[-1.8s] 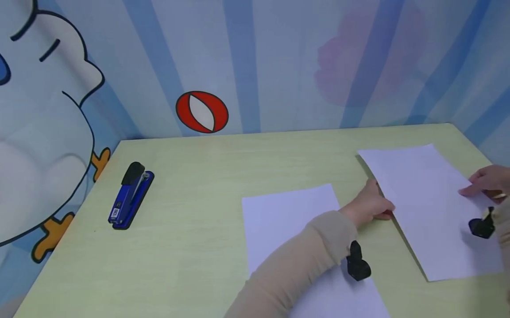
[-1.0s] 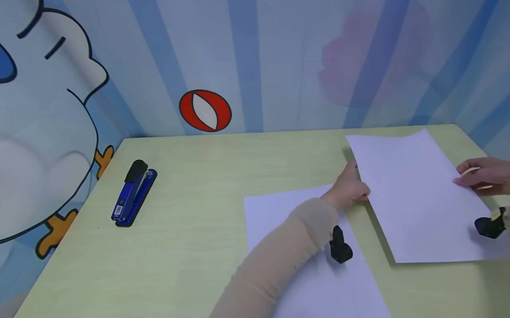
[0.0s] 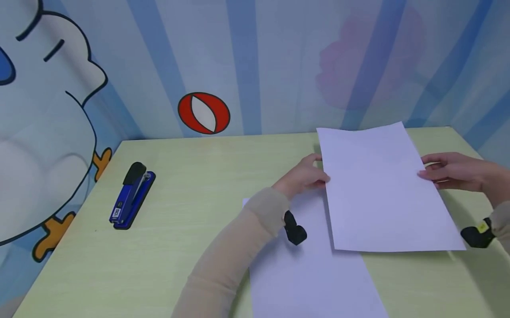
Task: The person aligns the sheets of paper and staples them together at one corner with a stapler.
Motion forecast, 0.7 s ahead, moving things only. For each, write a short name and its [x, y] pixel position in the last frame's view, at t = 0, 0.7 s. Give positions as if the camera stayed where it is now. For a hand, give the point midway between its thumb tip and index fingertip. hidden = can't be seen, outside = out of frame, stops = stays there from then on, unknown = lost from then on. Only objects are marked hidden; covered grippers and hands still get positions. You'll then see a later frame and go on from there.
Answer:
white paper sheets: [381, 188] [356, 204]
left hand: [322, 169] [297, 156]
right hand: [401, 169] [385, 180]

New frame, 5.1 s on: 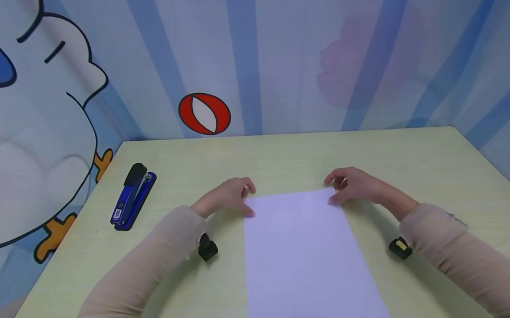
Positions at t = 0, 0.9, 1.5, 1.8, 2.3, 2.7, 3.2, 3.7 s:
white paper sheets: [304, 254] [305, 254] [305, 254] [305, 254] [305, 254] [302, 249] [304, 240] [300, 212]
left hand: [254, 199] [255, 204] [255, 206] [255, 206] [256, 204] [255, 196] [255, 180] [252, 144]
right hand: [321, 190] [318, 195] [320, 198] [319, 198] [318, 197] [321, 192] [322, 179] [326, 146]

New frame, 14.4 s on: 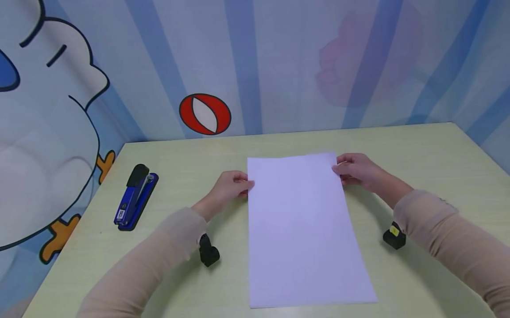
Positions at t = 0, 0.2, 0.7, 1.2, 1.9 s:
left hand: [253, 181] [254, 187] [250, 185] [212, 167] [145, 183]

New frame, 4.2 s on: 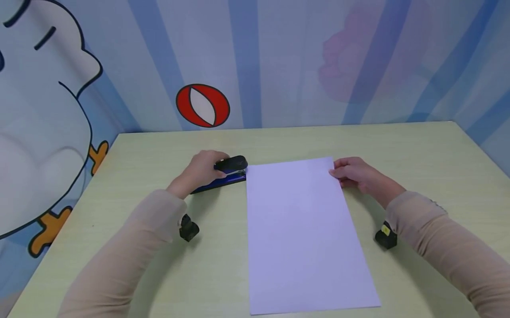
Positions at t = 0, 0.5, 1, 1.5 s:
left hand: [229, 166] [235, 167] [235, 167] [248, 144]

